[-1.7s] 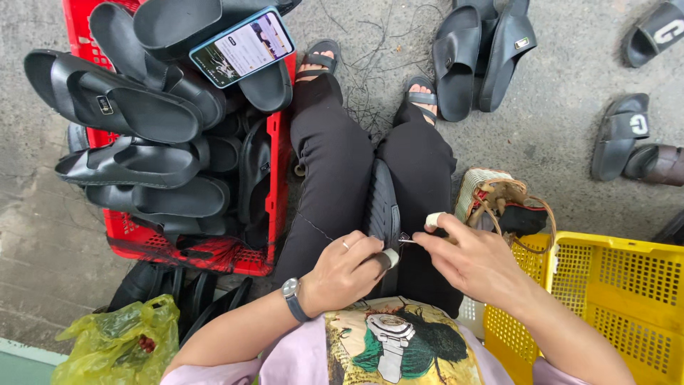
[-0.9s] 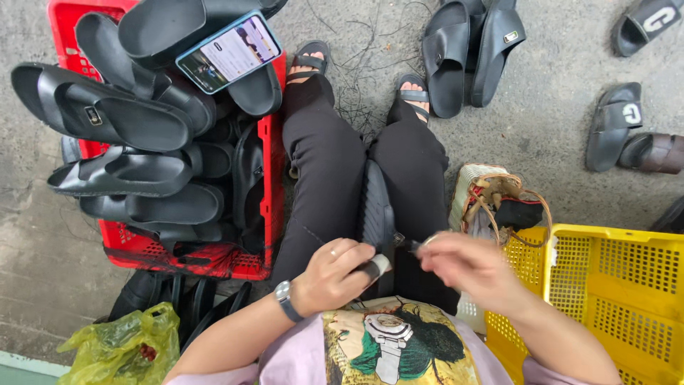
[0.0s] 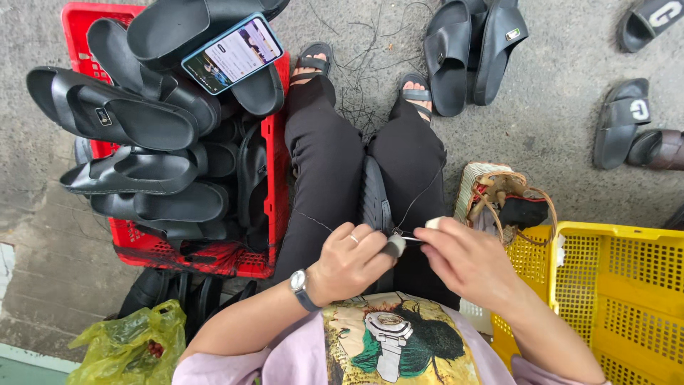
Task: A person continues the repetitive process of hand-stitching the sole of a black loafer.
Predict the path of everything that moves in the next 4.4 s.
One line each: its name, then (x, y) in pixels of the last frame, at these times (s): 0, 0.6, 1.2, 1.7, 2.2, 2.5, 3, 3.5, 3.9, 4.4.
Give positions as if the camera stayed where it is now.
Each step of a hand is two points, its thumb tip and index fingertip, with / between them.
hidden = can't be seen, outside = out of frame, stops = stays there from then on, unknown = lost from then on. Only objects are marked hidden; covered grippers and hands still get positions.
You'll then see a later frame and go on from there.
stitching awl: (417, 240) (455, 209) (412, 237) (407, 224) (392, 222) (395, 224) (445, 236) (444, 219) (409, 234) (412, 231)
black stitching thread: (411, 210) (403, 226) (363, 181) (349, 210) (351, 214) (359, 224) (397, 217) (397, 231) (394, 234) (401, 229)
left hand: (399, 253)/(381, 260) (370, 245)/(339, 241) (354, 101)/(365, 129) (359, 224)/(339, 219) (380, 235)/(351, 222) (363, 259)/(367, 244) (389, 236)/(379, 237) (384, 257)/(349, 246) (386, 255)/(356, 233) (372, 241)/(359, 253)
right hand: (426, 247)/(415, 233) (423, 259)/(421, 256) (409, 238)/(393, 236) (423, 232)/(387, 220) (404, 233)/(391, 224) (400, 234)/(397, 219) (470, 249)/(433, 231) (475, 256)/(475, 215) (425, 242)/(411, 229) (405, 260)/(397, 216)

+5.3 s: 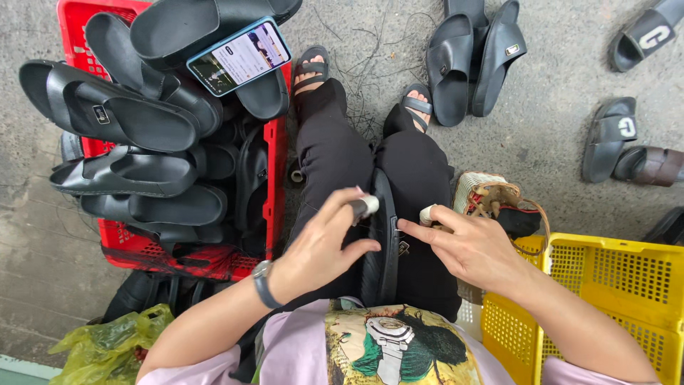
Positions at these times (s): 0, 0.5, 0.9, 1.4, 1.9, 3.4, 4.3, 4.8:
black slide sandal: (382, 237) (381, 238) (383, 238) (387, 227) (388, 235) (381, 232) (386, 224) (384, 227)
stitching awl: (415, 228) (400, 228) (398, 229) (417, 237) (420, 246) (403, 222) (416, 246) (426, 251)
black stitching thread: (361, 219) (360, 219) (371, 230) (406, 243) (408, 244) (378, 223) (422, 194) (408, 246)
left hand: (378, 240)/(366, 209) (393, 244)/(365, 229) (374, 239)/(369, 217) (393, 255)/(384, 261) (393, 255)/(366, 242) (387, 258)/(357, 252) (391, 248)/(376, 261) (395, 256)/(373, 265)
right hand: (434, 236)/(400, 226) (411, 236)/(398, 228) (411, 238)/(398, 221) (440, 248)/(420, 237) (421, 258)/(409, 217) (413, 232)/(404, 220) (445, 251)/(432, 237) (454, 246)/(440, 243)

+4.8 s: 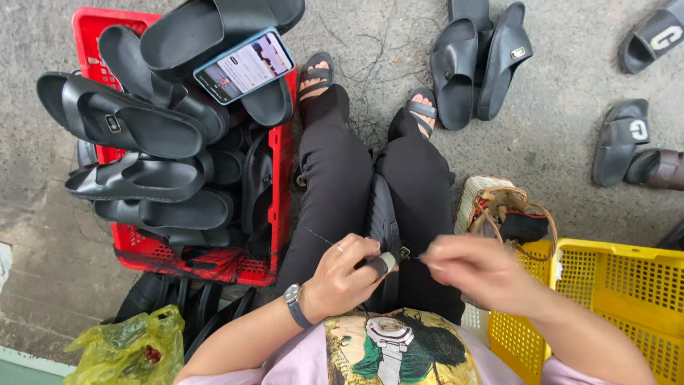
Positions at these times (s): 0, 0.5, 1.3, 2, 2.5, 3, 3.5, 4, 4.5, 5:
black slide sandal: (383, 233) (383, 240) (379, 237) (379, 233) (371, 228) (379, 235) (386, 230) (397, 234) (397, 234) (385, 241)
stitching awl: (423, 258) (443, 247) (413, 219) (407, 221) (394, 219) (421, 216) (454, 245) (444, 245) (417, 226) (407, 232)
black stitching thread: (406, 252) (404, 245) (356, 212) (316, 205) (362, 220) (402, 224) (404, 240) (407, 238) (368, 200) (364, 219)
left hand: (393, 262)/(371, 271) (379, 212)/(385, 218) (383, 235)/(363, 215) (383, 237)/(368, 219) (361, 255)/(370, 243) (389, 226)/(359, 234) (393, 254)/(368, 263) (376, 205)/(384, 222) (315, 131)/(300, 119) (396, 252)/(375, 223)
right hand: (452, 253)/(438, 251) (430, 245)/(419, 245) (431, 224)/(402, 216) (431, 225)/(404, 217) (405, 227)/(400, 216) (457, 222)/(420, 213) (462, 243)/(453, 249) (428, 237)/(419, 242) (432, 227)/(407, 217) (430, 239)/(402, 224)

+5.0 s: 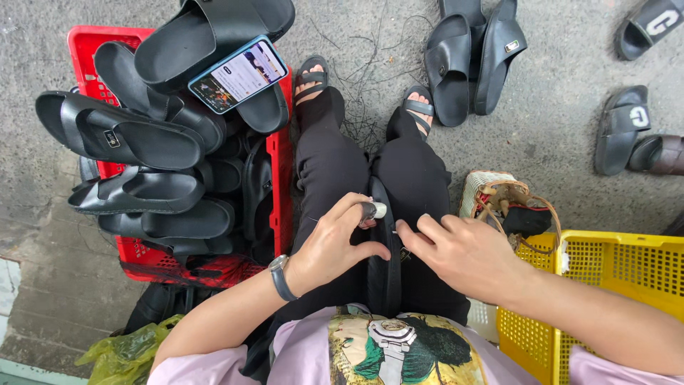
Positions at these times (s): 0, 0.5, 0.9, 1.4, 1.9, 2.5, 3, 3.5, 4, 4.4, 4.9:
stitching awl: (404, 233) (397, 231) (394, 232) (398, 233) (482, 223) (429, 256) (466, 316) (470, 297) (486, 297) (486, 297) hidden
red thread snips: (477, 267) (477, 267) (477, 267) (477, 267) (477, 267) (477, 267) (477, 267) (477, 267) (474, 258) (491, 264) (425, 246)
black stitching thread: (361, 222) (356, 230) (357, 240) (375, 234) (418, 228) (404, 262) (433, 292) (432, 276) (471, 255) (443, 254) (403, 251)
left hand: (394, 253)/(371, 226) (377, 255)/(355, 245) (360, 275)/(356, 266) (379, 246)/(368, 238) (398, 259)/(381, 239) (361, 253)/(343, 250) (381, 260)/(369, 266) (388, 265)/(347, 254) (405, 272)/(404, 236) (409, 243)/(401, 242) (408, 243)/(406, 232)
right hand: (427, 240)/(399, 226) (411, 236)/(392, 225) (409, 238)/(392, 223) (407, 240)/(397, 227) (514, 246)/(454, 223) (415, 257)/(409, 257) (455, 319)/(455, 330) (458, 297)/(460, 310) (466, 274)/(475, 253) (485, 272)/(486, 262) (414, 251)/(420, 228)

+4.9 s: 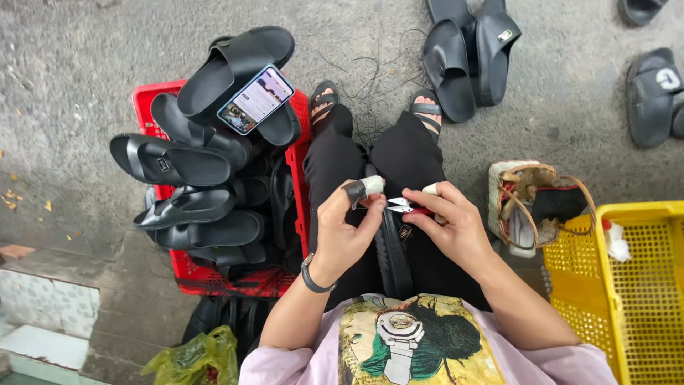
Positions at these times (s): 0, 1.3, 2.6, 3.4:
black slide sandal: (390, 241) (375, 232) (172, 217) (198, 213)
red thread snips: (411, 207) (391, 199) (500, 234) (483, 211)
left hand: (384, 198)/(379, 187) (408, 281)/(366, 230) (151, 240)/(144, 237) (253, 222)/(258, 218)
right hand: (405, 216)/(405, 193) (389, 209)/(379, 187) (494, 242)/(499, 231) (490, 221)/(493, 211)

